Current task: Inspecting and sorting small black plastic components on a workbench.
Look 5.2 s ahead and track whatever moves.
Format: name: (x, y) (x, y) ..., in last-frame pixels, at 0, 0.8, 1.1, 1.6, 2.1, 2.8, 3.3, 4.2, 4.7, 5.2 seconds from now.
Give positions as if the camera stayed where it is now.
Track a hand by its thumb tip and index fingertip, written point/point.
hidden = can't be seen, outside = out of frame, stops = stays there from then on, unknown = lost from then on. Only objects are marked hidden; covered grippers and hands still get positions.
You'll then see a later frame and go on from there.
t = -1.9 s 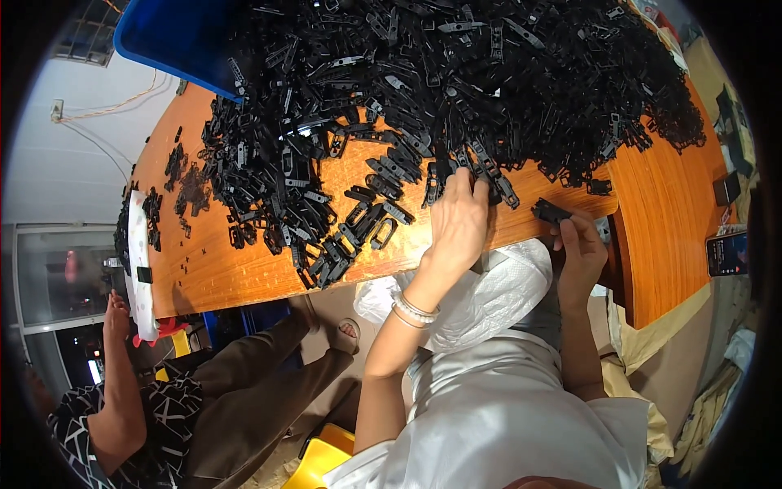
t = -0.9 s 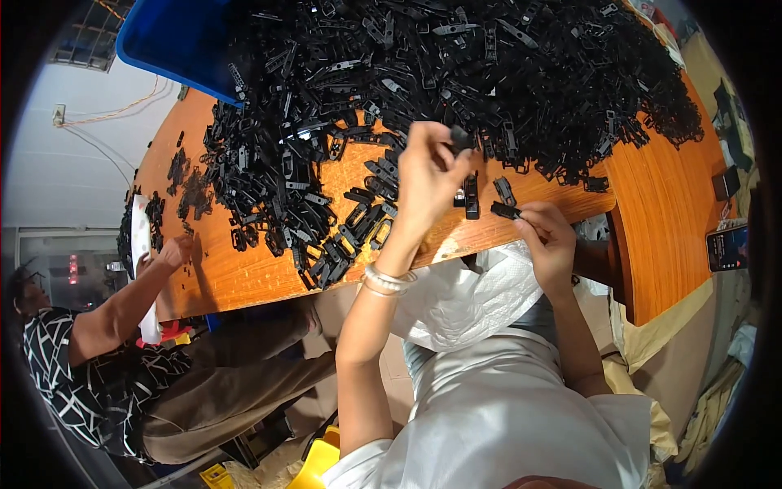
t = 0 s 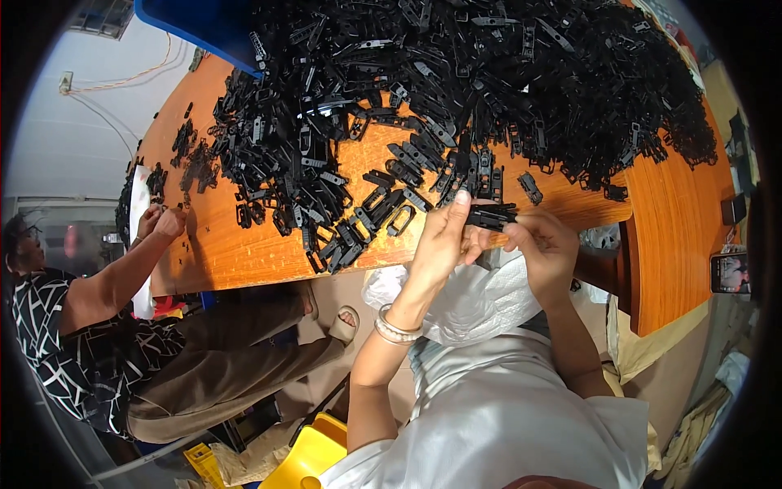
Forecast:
black plastic buckle frame: (491, 220) (499, 222) (499, 228) (479, 243) (476, 251) hidden hidden hidden hidden hidden
black plastic lever: (489, 210) (496, 215) (496, 222) (479, 241) (476, 250) hidden hidden hidden hidden hidden
black plastic base plate: hidden hidden hidden (480, 217) (472, 243) hidden hidden hidden hidden hidden
small black rectangular clip: (530, 187) (530, 187) (530, 187) (530, 187) (530, 187) (530, 187) (532, 188) (503, 223) hidden hidden
black plastic buckle frame: hidden hidden hidden hidden hidden hidden (427, 166) (494, 228) (537, 242) (534, 218)
left hand: (463, 193)/(490, 221) (362, 117)/(363, 100) (333, 97)/(334, 89) (471, 234)/(478, 213) (478, 264)/(478, 239) (357, 135)/(355, 133) (432, 179)/(419, 156) (499, 244)/(495, 212) (476, 228)/(478, 214) (496, 213)/(477, 207)
right hand: (511, 227)/(512, 222) (521, 223)/(517, 209) (522, 229)/(519, 213) (503, 244)/(498, 224) (503, 251)/(491, 228) (520, 252)/(512, 247) (536, 199)/(542, 185) (515, 237)/(514, 228) (546, 243)/(546, 239) (549, 227)/(545, 224)

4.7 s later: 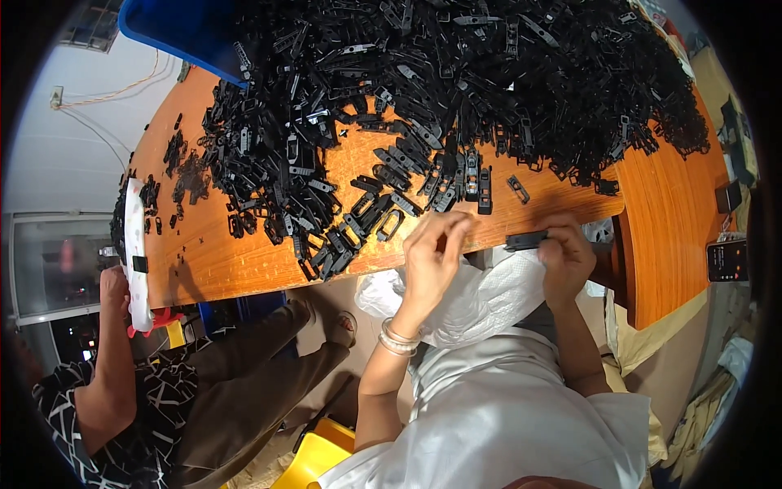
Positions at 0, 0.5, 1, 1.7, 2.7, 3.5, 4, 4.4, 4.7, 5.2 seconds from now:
black plastic buckle frame: (527, 241) (523, 217) (489, 229) (489, 229) (469, 232) (469, 249) (477, 270) hidden hidden hidden
black plastic lever: (485, 189) (487, 194) (489, 221) (486, 223) (467, 227) (468, 249) (477, 269) hidden hidden hidden
black plastic base plate: hidden hidden hidden hidden (447, 208) (464, 238) (476, 264) hidden hidden hidden
small black rectangular clip: (518, 188) (518, 188) (518, 188) (518, 188) (518, 188) (518, 188) (518, 188) (519, 190) (498, 207) (460, 234)
black plastic buckle frame: hidden hidden hidden hidden hidden hidden hidden (442, 209) (447, 210) (453, 236)
left hand: (465, 230)/(466, 215) (484, 214)/(465, 209) (478, 239)/(472, 221) (400, 152)/(397, 149) (421, 227)/(429, 188) (466, 268)/(458, 230) (463, 257)/(461, 234) (453, 215)/(439, 209) (459, 223)/(437, 228) (462, 249)/(444, 221)
right hand: (536, 241)/(536, 237) (539, 226)/(534, 223) (513, 230)/(511, 228) (507, 234)/(501, 217) (495, 234)/(488, 214) (490, 252)/(483, 219) (495, 267)/(491, 247) (527, 196)/(533, 188) (508, 219)/(509, 211) (477, 250)/(473, 237)

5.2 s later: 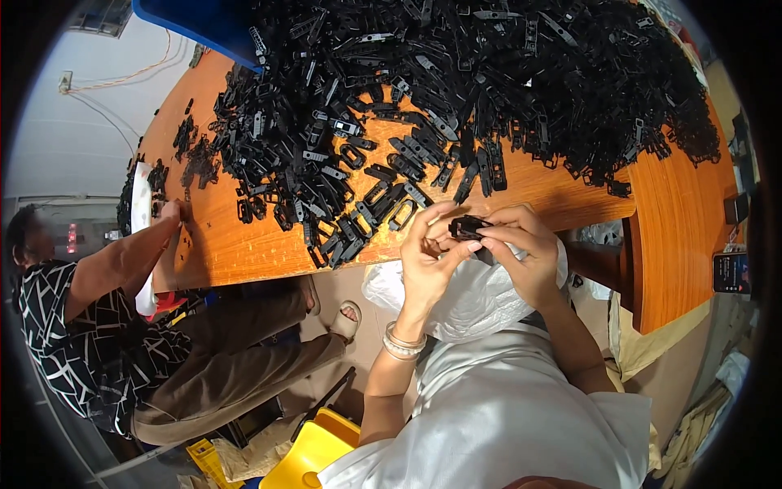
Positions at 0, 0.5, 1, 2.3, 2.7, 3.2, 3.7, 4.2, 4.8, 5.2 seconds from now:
black plastic buckle frame: (466, 229) (511, 222) (498, 216) (492, 229) (496, 218) (487, 231) (486, 246) hidden hidden hidden
black plastic lever: (467, 182) (468, 175) (474, 213) (488, 224) (493, 213) (487, 230) (485, 246) hidden hidden hidden
black plastic base plate: hidden hidden hidden hidden (380, 136) (480, 215) (483, 239) hidden hidden hidden
left hand: (474, 242)/(457, 213) (467, 190)/(460, 184) (476, 221)/(475, 212) (334, 123)/(338, 112) (365, 124)/(367, 128) (484, 244)/(483, 215) (487, 259)/(486, 231) (332, 144)/(333, 138) (334, 141)/(327, 123) (441, 205)/(433, 182)
right hand: (489, 244)/(486, 230) (523, 233)/(525, 227) (520, 216)/(510, 217) (513, 230)/(505, 219) (517, 224)/(510, 207) (510, 237)/(504, 217) (512, 244)/(505, 225) (530, 241)/(521, 234) (618, 201)/(626, 184) (590, 198)/(596, 189)

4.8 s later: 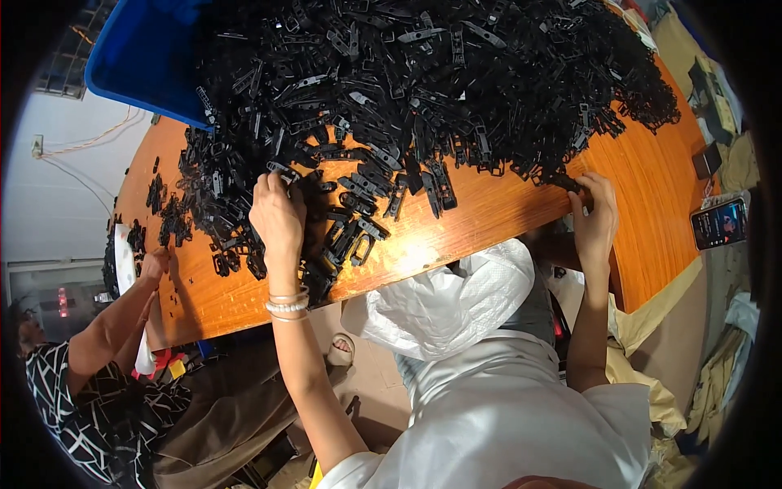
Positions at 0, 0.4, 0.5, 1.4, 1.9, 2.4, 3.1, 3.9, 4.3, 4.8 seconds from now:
black plastic buckle frame: hidden (378, 240) (411, 240) (479, 246) (469, 239) (459, 231) (450, 244) (460, 223) (441, 238) (443, 237)
small black rectangular clip: hidden hidden hidden hidden (494, 205) (480, 190) (458, 240) hidden hidden hidden
black plastic lever: hidden hidden hidden hidden (398, 197) (398, 197) (398, 197) (424, 223) (437, 231) (438, 233)
left hand: (291, 188)/(281, 172) (397, 236)/(385, 215) (425, 239)/(415, 217) (483, 255)/(486, 230) (473, 253)/(468, 231) (461, 242)/(454, 223) (458, 257)/(446, 228) (423, 232)/(422, 225) (448, 247)/(447, 240) (406, 227)/(410, 225)
right hand: (580, 190)/(584, 172) (549, 195)/(555, 184) (549, 193)/(554, 183) (490, 215)/(489, 192) (497, 214)/(501, 208) (486, 194)/(482, 195) (466, 251)/(467, 242) (481, 222)/(474, 225) (468, 236)/(467, 236) (469, 237)/(462, 225)

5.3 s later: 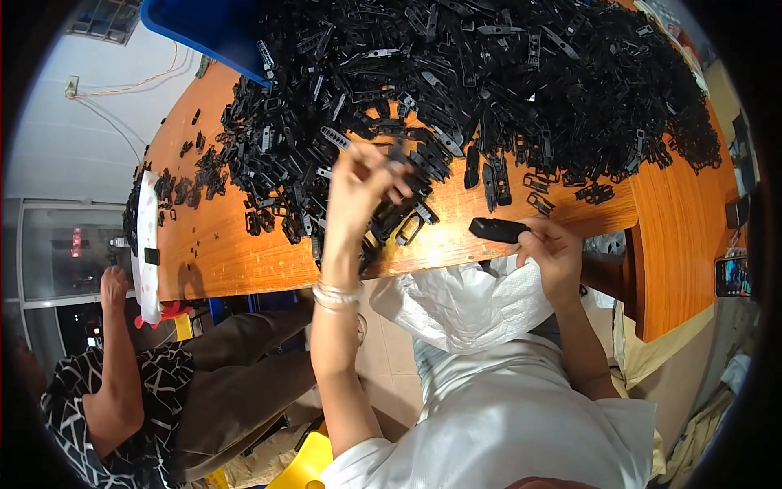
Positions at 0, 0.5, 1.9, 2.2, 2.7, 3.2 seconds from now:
black plastic buckle frame: (500, 232) (480, 252) hidden hidden hidden hidden
black plastic lever: (497, 227) (480, 251) hidden hidden hidden hidden
black plastic base plate: (401, 161) (477, 232) hidden hidden hidden hidden
black plastic buckle frame: hidden (376, 151) (497, 249) (499, 270) (517, 236) (528, 219)
small black rectangular clip: (540, 204) (540, 204) (521, 233) (504, 261) hidden hidden
left hand: (394, 162)/(387, 160) (482, 265)/(478, 233) (487, 257)/(495, 220) (487, 251)/(505, 243) (493, 216)/(497, 217) (480, 218)/(479, 212)
right hand: (520, 238)/(515, 225) (506, 257)/(503, 234) (534, 241)/(530, 234) (524, 261)/(514, 264) (527, 255)/(527, 239) (546, 220)/(540, 217)

